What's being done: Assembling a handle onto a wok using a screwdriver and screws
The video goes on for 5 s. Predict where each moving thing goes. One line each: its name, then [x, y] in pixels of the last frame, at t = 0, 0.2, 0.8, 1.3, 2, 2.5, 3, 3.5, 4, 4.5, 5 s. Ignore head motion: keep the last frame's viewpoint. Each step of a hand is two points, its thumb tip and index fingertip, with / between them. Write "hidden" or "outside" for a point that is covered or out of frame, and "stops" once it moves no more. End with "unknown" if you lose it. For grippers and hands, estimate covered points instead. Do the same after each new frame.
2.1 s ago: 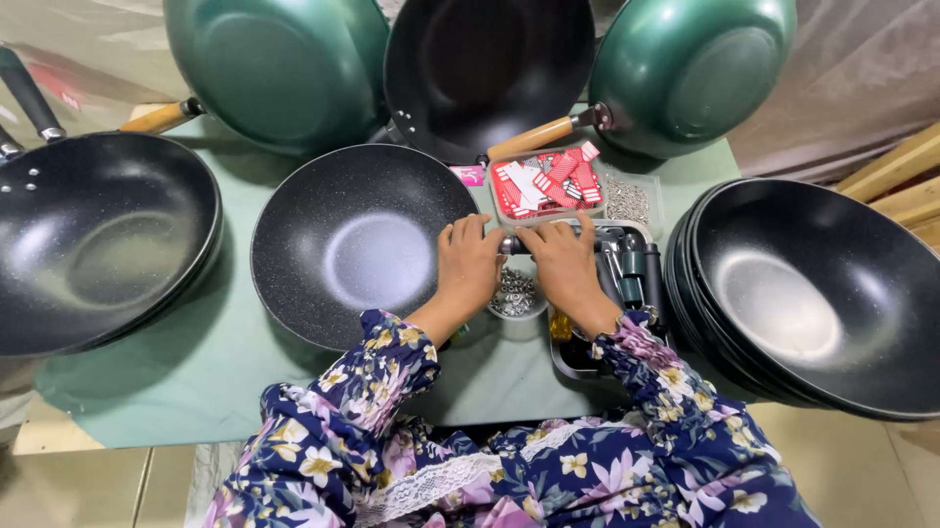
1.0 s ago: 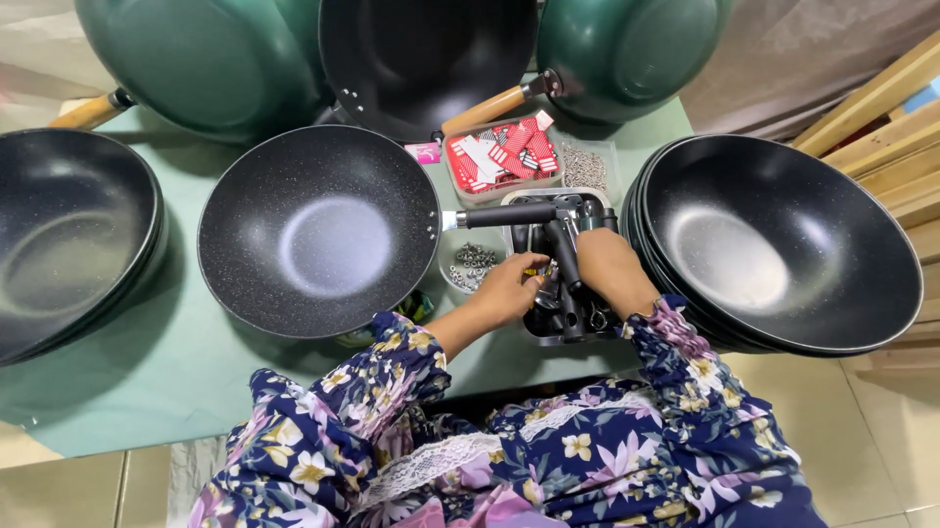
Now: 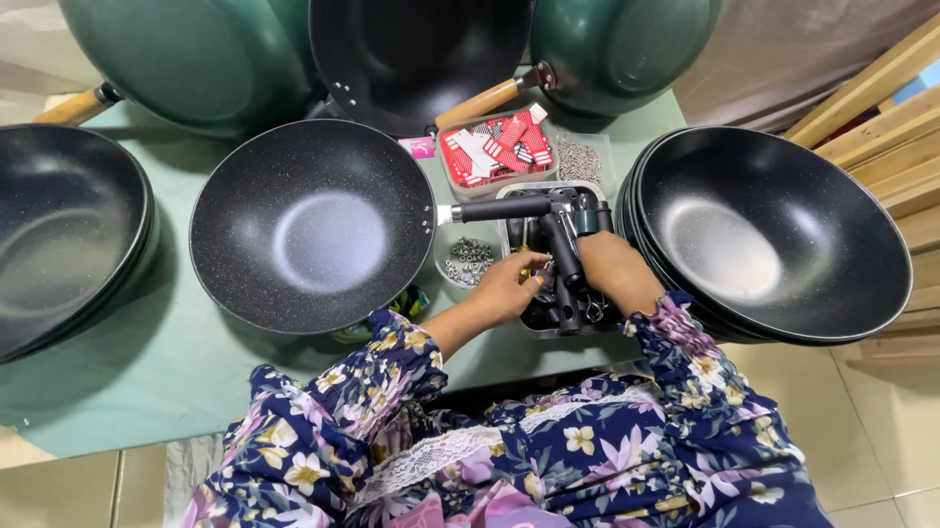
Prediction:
dark green handle end cap: hidden hidden hidden hidden hidden hidden hidden hidden hidden [434, 240] [367, 271]
long metal bolt with hanging loop: hidden hidden hidden hidden hidden hidden hidden hidden [591, 149] [441, 301] [376, 283]
left hand: [539, 279]/[547, 257] [538, 279]/[547, 258] [535, 279]/[546, 261] [535, 279]/[545, 260] [534, 280]/[545, 261] [533, 279]/[542, 261] [529, 280]/[539, 262] [525, 278]/[537, 260] [480, 254]/[493, 230] [453, 284]/[455, 268] [391, 283]/[394, 257]
right hand: [597, 263]/[593, 262] [595, 270]/[591, 264] [593, 261]/[591, 266] [588, 241]/[589, 242] [578, 248]/[576, 243] [571, 237]/[559, 230] [579, 239]/[575, 234] [569, 233]/[561, 220] [584, 186]/[580, 159] [425, 250]/[411, 224] [362, 277]/[339, 253]

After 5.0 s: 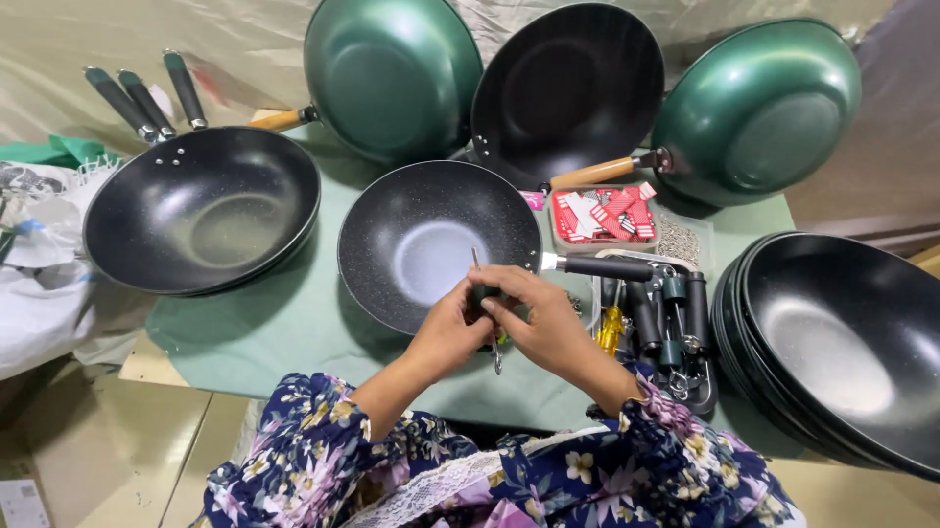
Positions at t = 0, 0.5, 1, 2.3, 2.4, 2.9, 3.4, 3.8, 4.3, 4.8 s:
dark green handle end cap: [482, 296] [445, 260] [377, 228] [403, 248] [401, 247] [416, 265] [430, 275] [431, 273] [416, 260] [417, 258]
long metal bolt with hanging loop: [486, 308] [451, 273] [453, 279] [475, 258] [474, 255] [488, 256] [500, 262] [501, 260] [480, 256] [471, 257]
left hand: [496, 311]/[501, 291] [468, 270]/[465, 253] [379, 226]/[384, 212] [424, 242]/[421, 219] [422, 241]/[420, 222] [437, 266]/[428, 254] [452, 281]/[448, 275] [452, 281]/[447, 273] [434, 259]/[421, 236] [438, 257]/[420, 218]
right hand: [482, 299]/[469, 275] [474, 335]/[465, 329] [492, 329]/[482, 326] [522, 297]/[511, 285] [529, 293]/[520, 276] [547, 260]/[545, 251] [555, 251]/[557, 246] [553, 254]/[556, 248] [531, 276]/[526, 268] [520, 290]/[511, 280]

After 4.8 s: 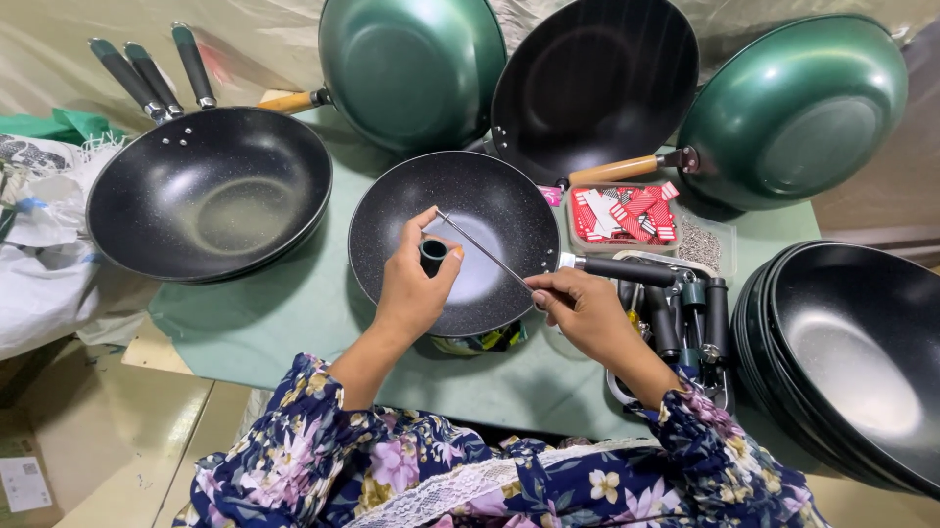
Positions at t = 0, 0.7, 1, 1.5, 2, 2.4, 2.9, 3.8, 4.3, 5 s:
dark green handle end cap: [433, 255] [458, 271] [460, 277] [427, 250] [422, 244] [424, 243] [452, 252] [557, 311] [749, 308] [755, 319]
long metal bolt with hanging loop: [489, 255] [489, 265] [490, 273] [487, 270] [482, 276] [479, 287] [481, 279] [537, 272] [711, 274] [717, 297]
left hand: [456, 255]/[437, 213] [477, 274]/[447, 213] [480, 277]/[450, 220] [431, 238]/[431, 222] [410, 224]/[425, 221] [413, 222]/[426, 221] [473, 248]/[460, 232] [557, 280]/[556, 283] [574, 292]/[582, 254] [562, 271]/[572, 256]
right hand: [537, 292]/[528, 280] [527, 310]/[518, 300] [522, 317]/[513, 308] [527, 313]/[519, 306] [525, 316]/[518, 311] [523, 320]/[517, 316] [522, 316]/[515, 312] [551, 332]/[554, 291] [755, 328]/[752, 294] [778, 324]/[769, 314]

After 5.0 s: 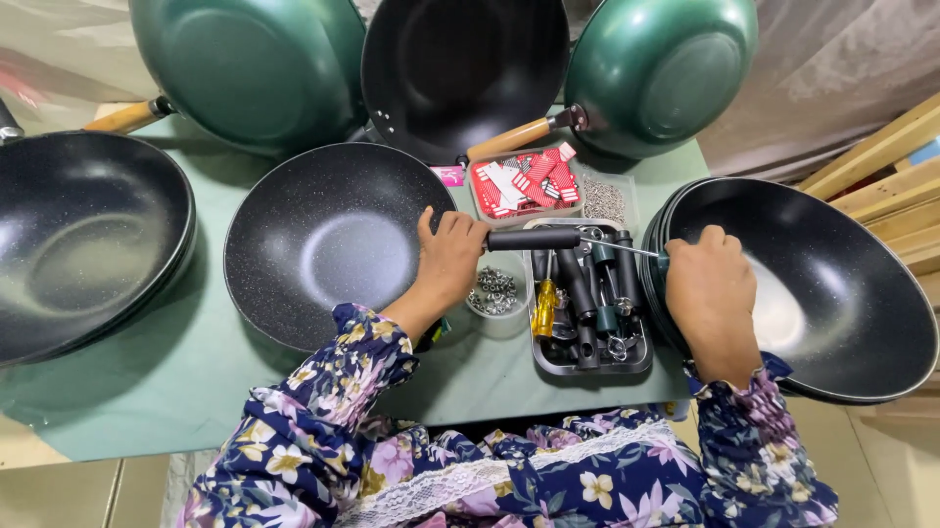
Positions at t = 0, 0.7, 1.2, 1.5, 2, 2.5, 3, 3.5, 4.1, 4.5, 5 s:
dark green handle end cap: [662, 263] [582, 236] [576, 233] [578, 235] [578, 237] stops
long metal bolt with hanging loop: [626, 248] hidden hidden hidden hidden hidden hidden hidden hidden hidden [605, 241]
right hand: [683, 264]/[674, 255] [591, 253]/[580, 227] [579, 244]/[571, 219] [575, 249]/[573, 219] [575, 253]/[574, 222] [575, 255]/[578, 222] [572, 258]/[576, 220] [568, 250]/[576, 217] [572, 253]/[578, 222] [574, 248]/[577, 231] [573, 238]/[584, 228]

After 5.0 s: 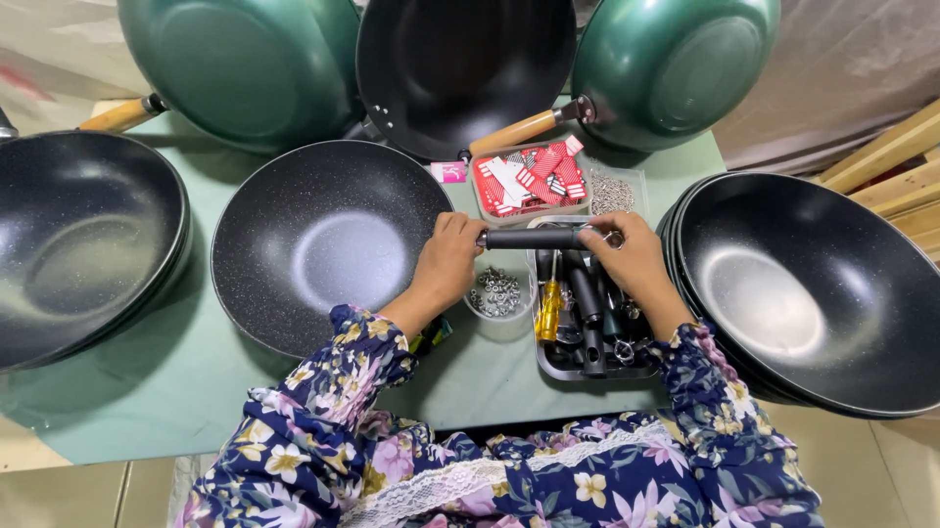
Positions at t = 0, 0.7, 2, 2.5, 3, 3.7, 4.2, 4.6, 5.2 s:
right hand: [580, 235]/[591, 224] [621, 224]/[613, 218] [621, 222]/[611, 218] [621, 222]/[612, 216] [619, 219]/[610, 213] [630, 219]/[619, 216] [624, 217]/[612, 214] [613, 218]/[605, 215] [612, 221]/[604, 219]

